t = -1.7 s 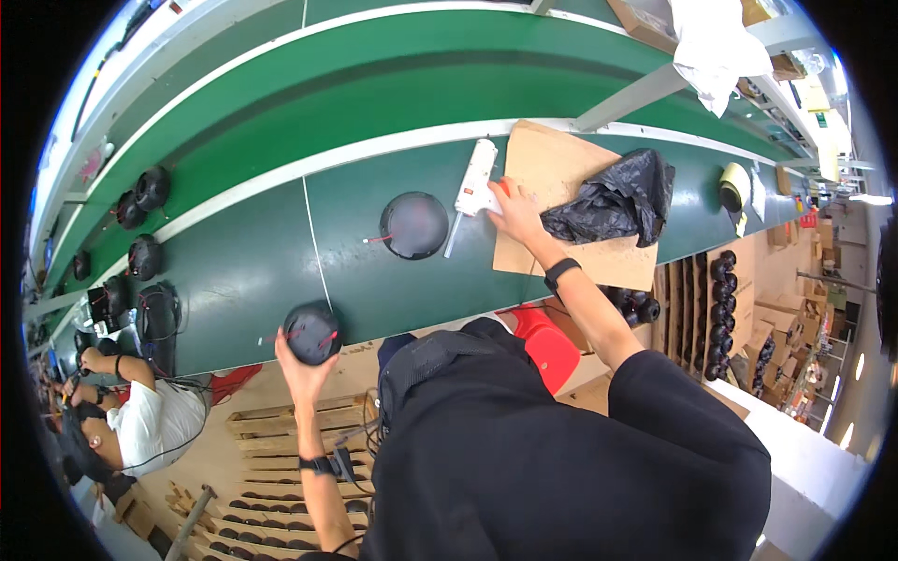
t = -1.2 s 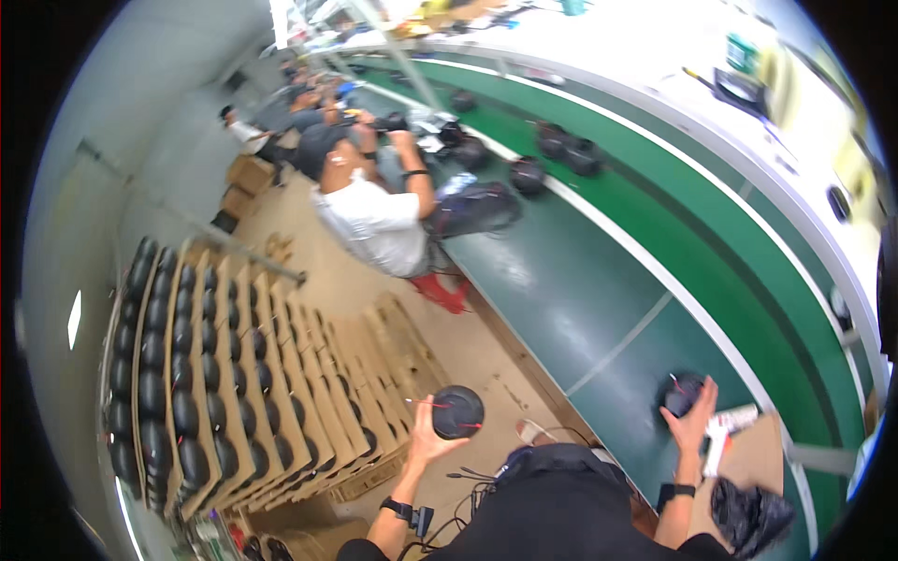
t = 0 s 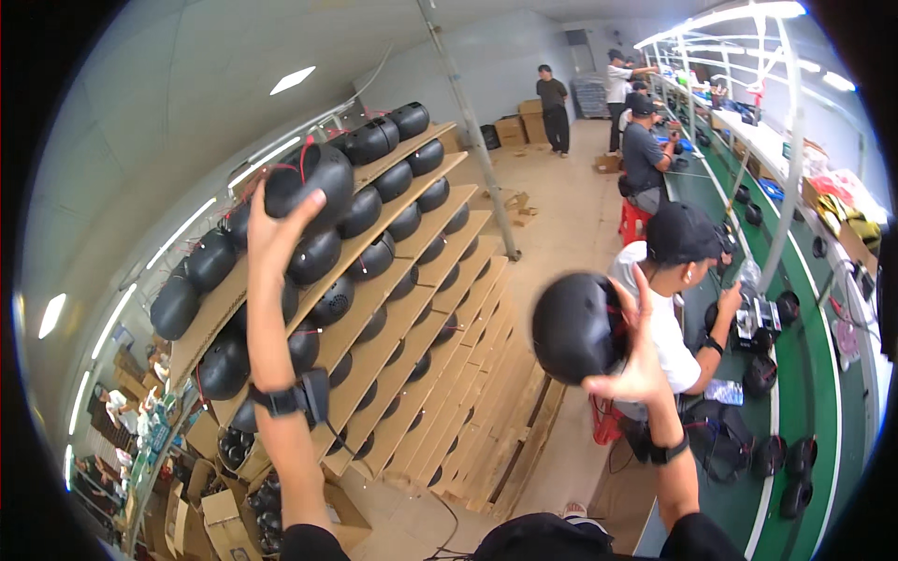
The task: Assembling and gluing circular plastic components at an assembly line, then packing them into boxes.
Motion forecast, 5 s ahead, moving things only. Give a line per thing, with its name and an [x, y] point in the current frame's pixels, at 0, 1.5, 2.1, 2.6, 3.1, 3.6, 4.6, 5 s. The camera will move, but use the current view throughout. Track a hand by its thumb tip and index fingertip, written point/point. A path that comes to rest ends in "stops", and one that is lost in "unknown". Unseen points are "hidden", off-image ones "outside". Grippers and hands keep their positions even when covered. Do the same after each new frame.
round black plastic housing: [796, 496] [796, 496] [796, 496] [796, 496] outside outside outside outside
left hand: [320, 196]/[278, 175] [490, 379]/[502, 367] [569, 500]/[575, 500] [763, 531]/[788, 532] outside/[786, 543] [701, 546]/[679, 557] outside outside
right hand: [581, 389]/[637, 265] [602, 475]/[604, 483] unknown

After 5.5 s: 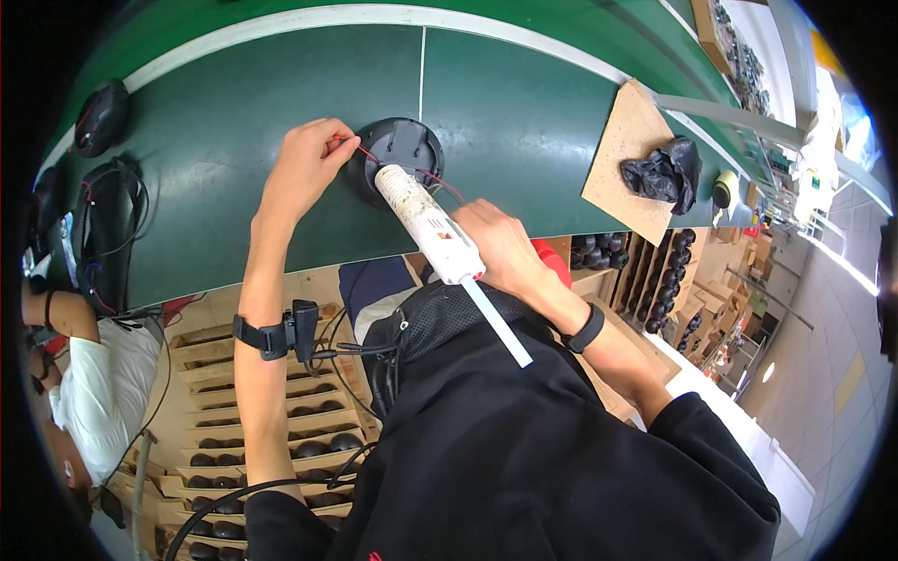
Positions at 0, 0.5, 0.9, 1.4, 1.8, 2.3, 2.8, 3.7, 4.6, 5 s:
round black plastic housing: [397, 161] [396, 162] [394, 162] [394, 190] [393, 196] [393, 194] [388, 199] outside outside hidden
white hot glue gun: [431, 227] [435, 217] [442, 220] [485, 248] [458, 244] [462, 242] [476, 251] [543, 118] [524, 113] [514, 147]
left hand: [356, 141]/[346, 140] [351, 196]/[348, 189] [341, 172]/[352, 126] [356, 188]/[350, 160] [421, 164]/[417, 164] [381, 171]/[379, 171] [354, 218]/[359, 160] outside outside [219, 330]/[210, 317]
right hand: [454, 252]/[456, 226] [454, 247]/[459, 222] [454, 265]/[459, 224] [481, 283]/[482, 255] [463, 274]/[464, 251] [468, 271]/[474, 252] [481, 278]/[482, 251] [531, 134]/[503, 105] [514, 124]/[489, 105] [485, 185]/[470, 165]

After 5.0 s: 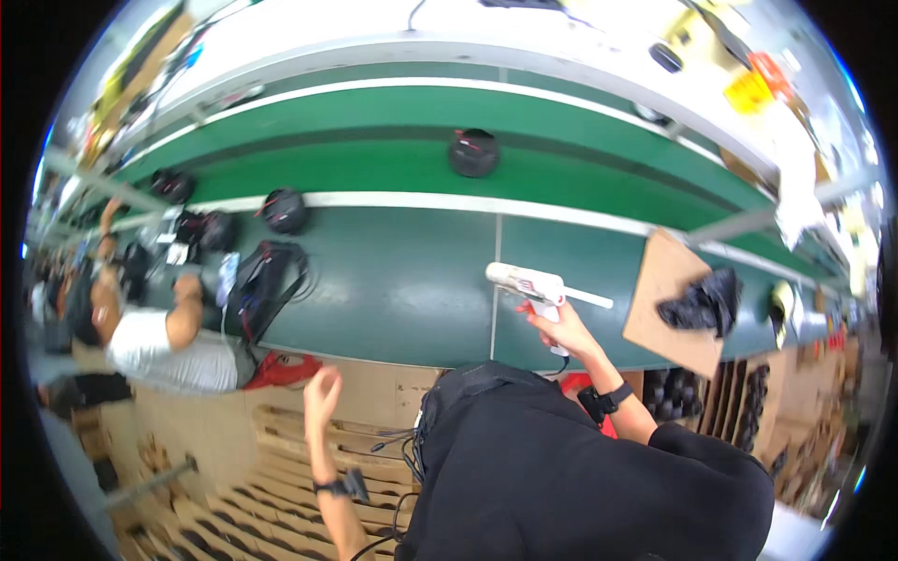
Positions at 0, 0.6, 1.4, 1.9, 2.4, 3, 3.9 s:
round black plastic housing: [474, 153] [498, 154] [498, 286] [494, 294] [491, 297] [484, 297] [481, 298]
white hot glue gun: [530, 286] [579, 378] [500, 345] [489, 343] [491, 344] [494, 340] [513, 364]
left hand: [337, 382]/[333, 373] [493, 194]/[479, 146] [470, 286]/[473, 279] [475, 281]/[475, 275] [459, 298]/[461, 294] [451, 311]/[457, 307] [473, 295]/[474, 291]
right hand: [530, 318]/[524, 306] [565, 406]/[566, 385] [514, 365]/[515, 345] [505, 365]/[506, 343] [502, 364]/[510, 348] [505, 362]/[513, 343] [528, 381]/[530, 364]

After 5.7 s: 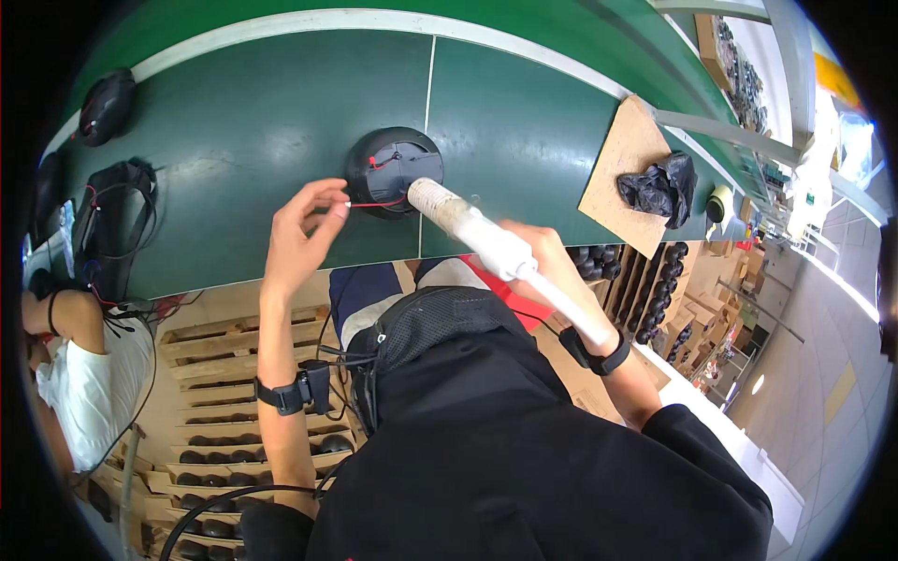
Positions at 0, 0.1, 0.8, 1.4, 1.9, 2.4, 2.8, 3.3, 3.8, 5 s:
round black plastic housing: [394, 171] [397, 170] [276, 431] outside hidden hidden hidden hidden hidden hidden
white hot glue gun: [473, 230] [473, 220] [541, 114] [476, 93] [467, 121] [475, 134] stops
left hand: [339, 212]/[344, 191] [335, 209]/[338, 179] [323, 408]/[233, 438] outside [305, 525]/[290, 521] [368, 282]/[358, 289] [409, 325]/[406, 324] [489, 345]/[486, 337] [556, 340]/[554, 332] [541, 298]/[536, 295]
right hand: [488, 268]/[491, 246] [491, 259]/[493, 238] [537, 129]/[525, 121] [469, 127]/[461, 107] [439, 146]/[457, 125] [532, 329]/[525, 332] [510, 401]/[505, 399] [548, 377]/[544, 374] [557, 378]/[552, 374] [607, 324]/[603, 325]

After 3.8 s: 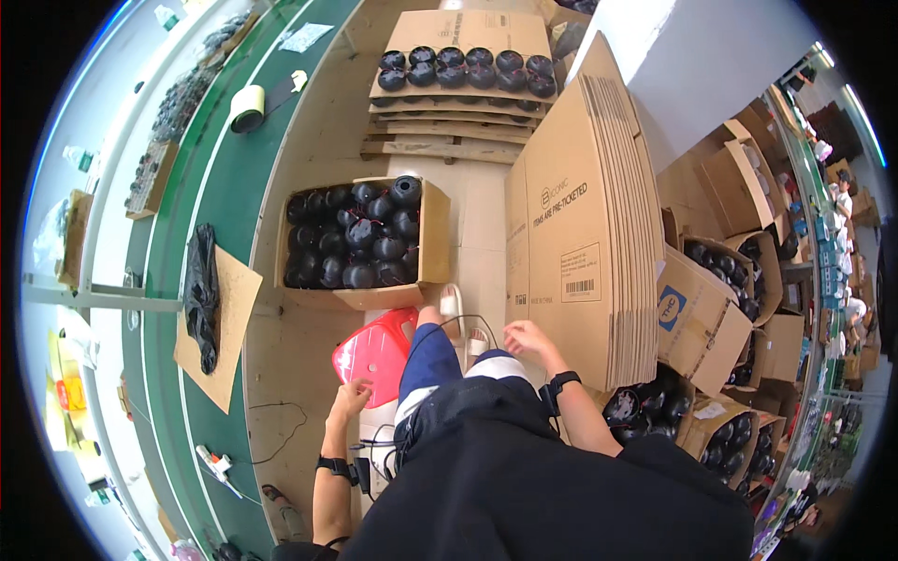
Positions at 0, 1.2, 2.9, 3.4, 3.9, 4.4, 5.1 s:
black plastic bag: [202, 295] [202, 295] [202, 295] [202, 295] [202, 295] [202, 295] [220, 289]
cardboard box of black housings: [361, 240] [361, 240] [284, 189] [293, 192] hidden hidden hidden
left hand: [368, 390]/[370, 382] [401, 330]/[403, 330] [314, 173]/[315, 177] [394, 222]/[395, 219] [344, 308]/[341, 303] [415, 384]/[419, 383] [354, 352]/[356, 354]
right hand: [507, 329]/[503, 332] [461, 207]/[466, 211] [362, 183]/[359, 183] [419, 220]/[416, 223] [361, 186]/[371, 192] [276, 254]/[257, 257] [235, 285]/[219, 288]

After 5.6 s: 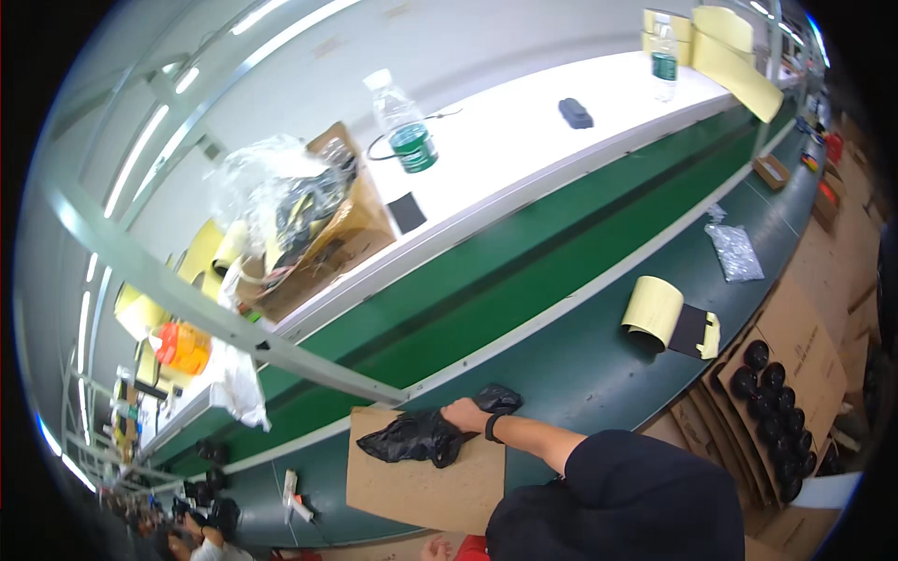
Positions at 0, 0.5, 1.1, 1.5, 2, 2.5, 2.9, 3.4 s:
black plastic bag: [438, 429] [496, 451] [462, 197] [452, 201] [506, 159] [502, 161] [508, 149] [530, 153]
left hand: [438, 544]/[435, 537] [440, 464]/[449, 445] [426, 475]/[431, 470] [422, 489]/[424, 485] [405, 314]/[415, 305] [457, 175]/[443, 174] [479, 161]/[466, 166] [422, 477]/[428, 459]
right hand: [457, 427]/[446, 416] [497, 439]/[485, 435] [516, 130]/[469, 107] [481, 163]/[461, 156] [568, 169]/[549, 162] [500, 163]/[507, 154] [532, 139]/[551, 133] [646, 225]/[634, 217]

